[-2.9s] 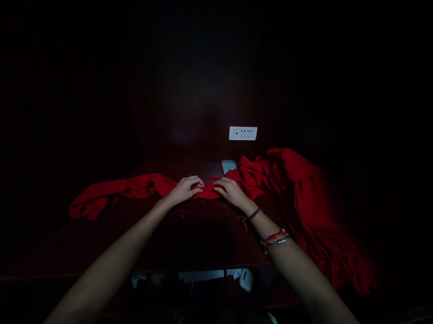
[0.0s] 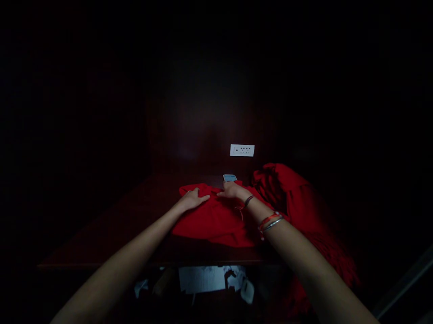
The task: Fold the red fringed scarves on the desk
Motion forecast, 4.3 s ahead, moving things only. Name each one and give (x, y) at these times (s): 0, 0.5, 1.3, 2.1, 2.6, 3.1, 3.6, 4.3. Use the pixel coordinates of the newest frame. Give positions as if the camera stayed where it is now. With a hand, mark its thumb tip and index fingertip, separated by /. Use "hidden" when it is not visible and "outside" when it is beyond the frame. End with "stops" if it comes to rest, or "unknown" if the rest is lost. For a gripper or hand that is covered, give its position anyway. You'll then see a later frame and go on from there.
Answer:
red fringed scarf: (223, 219) (229, 216) (225, 217) (220, 217) (214, 204) (218, 219) (215, 198) (209, 217)
left hand: (206, 198)/(200, 193) (176, 194)/(177, 200) (183, 198)/(183, 196) (192, 194)/(188, 193) (185, 171)/(186, 167) (194, 191)/(188, 190) (175, 170)/(176, 166) (191, 190)/(191, 177)
right hand: (219, 196)/(223, 193) (252, 194)/(253, 192) (238, 196)/(239, 194) unknown

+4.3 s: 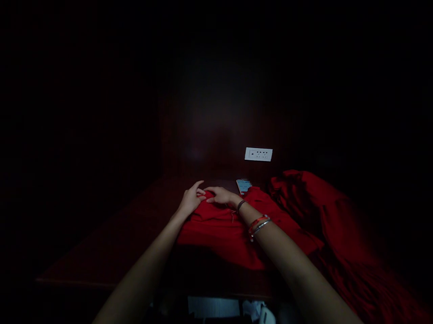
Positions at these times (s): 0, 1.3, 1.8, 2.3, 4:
red fringed scarf: (223, 229) (252, 217) (285, 171) (243, 215) (282, 208)
left hand: (204, 197)/(204, 182) (212, 201)/(214, 197) (187, 162)/(189, 160) (185, 144)/(190, 145) (183, 162)/(179, 160)
right hand: (209, 201)/(204, 192) (246, 169)/(244, 172) unknown

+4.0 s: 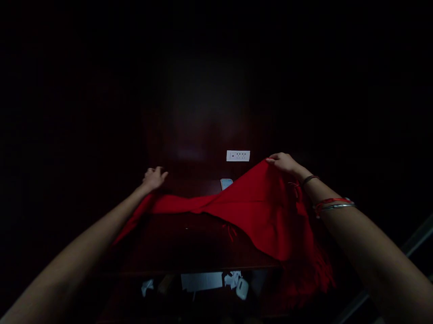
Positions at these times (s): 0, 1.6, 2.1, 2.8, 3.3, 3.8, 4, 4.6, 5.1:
red fringed scarf: (247, 205) (231, 211) (236, 211) (260, 205) (262, 217) (262, 195) (259, 192) (255, 207) (264, 192)
left hand: (169, 174)/(165, 171) (186, 223)/(188, 218) (195, 202)/(197, 202) unknown
right hand: (267, 159)/(267, 163) (215, 228)/(213, 214) (207, 205)/(207, 206) (269, 153)/(269, 156) (254, 173)/(260, 180) (290, 146)/(289, 153) (290, 149)/(290, 152) (247, 159)/(252, 167) (292, 141)/(292, 149)

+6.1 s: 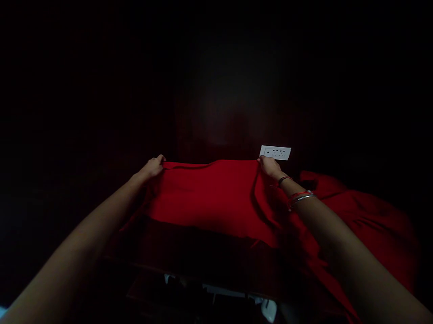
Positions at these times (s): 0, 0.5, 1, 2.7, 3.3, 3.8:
red fringed scarf: (247, 200) (258, 209) (261, 203) (259, 237) (253, 233) (254, 237)
left hand: (164, 165)/(165, 162) (164, 177)/(168, 176) (136, 148)/(141, 149) (133, 234)/(141, 228) (177, 208)/(178, 197) (185, 211)/(187, 199)
right hand: (258, 160)/(259, 163) (270, 164)/(274, 171) (300, 150)/(301, 158) (272, 247)/(275, 248) (227, 212)/(228, 208) (216, 218)/(215, 208)

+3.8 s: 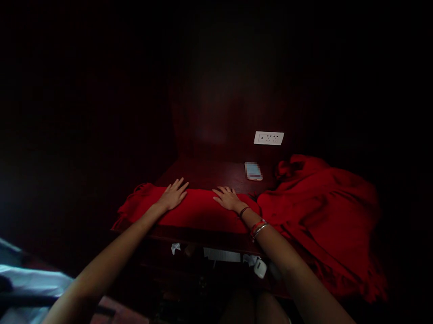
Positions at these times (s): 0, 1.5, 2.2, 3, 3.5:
red fringed scarf: (247, 212) (251, 203) stops
left hand: (186, 193)/(187, 183) (169, 188)/(166, 187) (170, 195)/(172, 194) (159, 201)/(158, 193) (155, 210)/(159, 202)

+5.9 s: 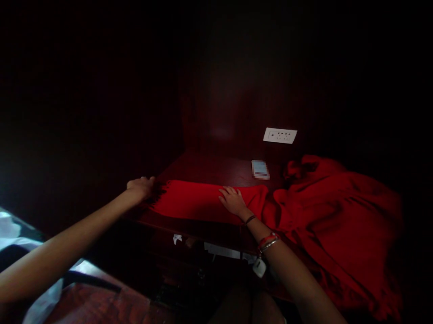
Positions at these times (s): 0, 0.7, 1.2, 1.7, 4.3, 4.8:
red fringed scarf: (257, 205) (255, 204) (238, 203) (237, 198) (225, 181) (228, 188)
right hand: (220, 197)/(219, 190) (218, 200)/(221, 188) (251, 196)/(250, 188) (334, 182)/(324, 175) (393, 126)/(391, 122) (378, 156)/(364, 154)

